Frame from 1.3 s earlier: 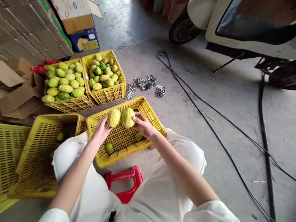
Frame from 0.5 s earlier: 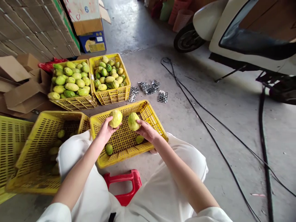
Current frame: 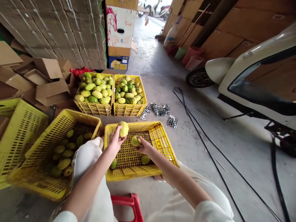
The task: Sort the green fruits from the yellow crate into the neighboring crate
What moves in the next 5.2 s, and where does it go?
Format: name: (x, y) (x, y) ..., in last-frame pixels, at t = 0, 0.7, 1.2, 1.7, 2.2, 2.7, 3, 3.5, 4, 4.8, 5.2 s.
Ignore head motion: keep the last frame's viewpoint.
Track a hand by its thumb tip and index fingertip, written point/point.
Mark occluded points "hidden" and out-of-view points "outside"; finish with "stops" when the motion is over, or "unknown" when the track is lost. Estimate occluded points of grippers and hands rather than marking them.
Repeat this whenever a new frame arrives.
yellow-green oblong fruit: (136, 141) (154, 157) (154, 157) (154, 157) (154, 157) (154, 157) (154, 157) (154, 157) (154, 157) (154, 155) (168, 151)
right hand: (136, 135)/(137, 137) (129, 168)/(130, 161) (128, 171)/(127, 160) (127, 171)/(128, 161) (137, 163)/(140, 157) (149, 161)/(150, 156) (148, 162)/(148, 167) (147, 164)/(147, 162) (148, 158)/(147, 157) (154, 156)/(156, 152) (172, 149)/(165, 149)

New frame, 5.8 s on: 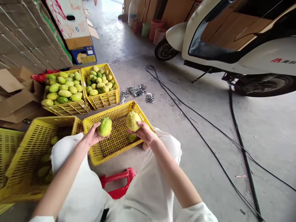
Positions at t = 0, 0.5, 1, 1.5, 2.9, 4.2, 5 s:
yellow-green oblong fruit: (134, 121) (127, 120) (130, 119) (129, 121) (134, 117) stops
bumpy green fruit: (105, 127) (107, 121) (111, 119) (110, 117) (104, 113) (102, 114) (102, 115)
left hand: (102, 121)/(104, 124) (103, 117)/(107, 118) (106, 118)/(110, 117) (106, 116)/(110, 115) (99, 113)/(101, 111) (96, 113)/(99, 111) (96, 112)/(101, 113)
right hand: (134, 123)/(132, 121) (127, 121)/(129, 118) (129, 119)/(131, 116) (128, 123)/(130, 116) (135, 116)/(136, 114) stops

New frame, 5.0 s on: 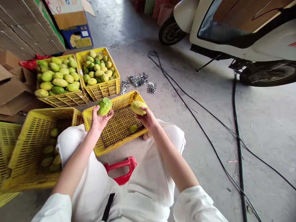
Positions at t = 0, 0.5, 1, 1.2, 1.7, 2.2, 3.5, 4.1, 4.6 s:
yellow-green oblong fruit: (139, 108) (139, 107) (139, 108) (141, 108) (137, 110) (136, 111) (134, 112) stops
bumpy green fruit: (104, 106) (103, 105) (102, 105) (104, 106) (105, 106) (105, 107) (110, 110) stops
left hand: (99, 102)/(103, 103) (99, 102)/(100, 105) (99, 102)/(100, 104) (101, 103)/(102, 105) (102, 102)/(102, 106) (104, 103)/(102, 106) (109, 108)/(107, 109) (111, 110)/(108, 109) (112, 109)/(108, 109)
right hand: (139, 106)/(140, 106) (139, 106)/(141, 106) (141, 104)/(139, 105) (144, 102)/(141, 104) (137, 106)/(137, 107) (135, 108)/(138, 108) (131, 113)/(137, 110) stops

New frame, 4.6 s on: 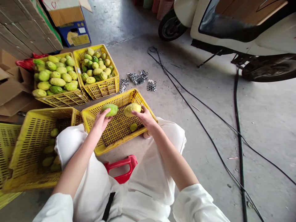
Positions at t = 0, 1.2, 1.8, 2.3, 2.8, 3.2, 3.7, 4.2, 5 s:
yellow-green oblong fruit: (132, 110) (133, 109) (132, 110) (132, 110) (135, 108) (134, 110) (138, 106) (134, 107) (135, 108)
right hand: (130, 111)/(135, 106) (133, 107)/(135, 108) (132, 108)/(135, 107) (132, 109)/(133, 106) (137, 104)/(137, 106) (136, 103)/(135, 105) (141, 101)/(140, 103) (135, 105)/(138, 105) (133, 108)/(136, 103)

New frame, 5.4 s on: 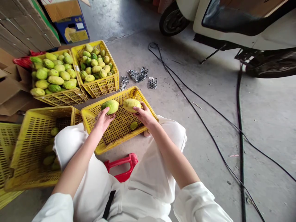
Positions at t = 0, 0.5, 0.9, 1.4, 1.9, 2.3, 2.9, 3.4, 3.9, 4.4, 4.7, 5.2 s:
yellow-green oblong fruit: (132, 105) (131, 107) (132, 107) (129, 108) (129, 110) (128, 109) (127, 110) (129, 110) stops
bumpy green fruit: (110, 107) (108, 106) (113, 109) (116, 109) (116, 112) (114, 111) (113, 112) (117, 113) (115, 114) (115, 112) stops
left hand: (110, 107)/(108, 106) (107, 105)/(105, 107) (111, 106)/(110, 107) (114, 108)/(110, 109) (117, 111)/(114, 110) (114, 109)/(113, 110) (115, 110)/(112, 110) (116, 112)/(114, 112) (117, 113)/(113, 112) (114, 111)/(110, 113) stops
right hand: (132, 107)/(136, 103) (131, 105)/(135, 105) (133, 102)/(133, 104) (131, 106)/(134, 106) (129, 107)/(132, 107) (128, 106)/(129, 109) (129, 110)/(131, 106) (129, 109)/(129, 106) (127, 108)/(128, 107) (129, 109)/(133, 107) (130, 110)/(132, 107) (128, 110)/(130, 106)

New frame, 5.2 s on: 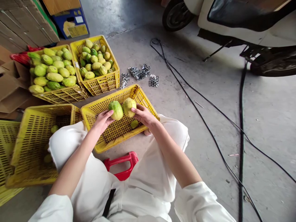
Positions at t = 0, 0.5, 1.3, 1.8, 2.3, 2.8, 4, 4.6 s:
left hand: (114, 111)/(112, 111) (115, 112)/(112, 111) (117, 112)/(114, 112) (118, 113)/(115, 113) (119, 114)/(116, 113) (116, 110)/(114, 111) (114, 110)/(112, 108) (117, 110)/(110, 110)

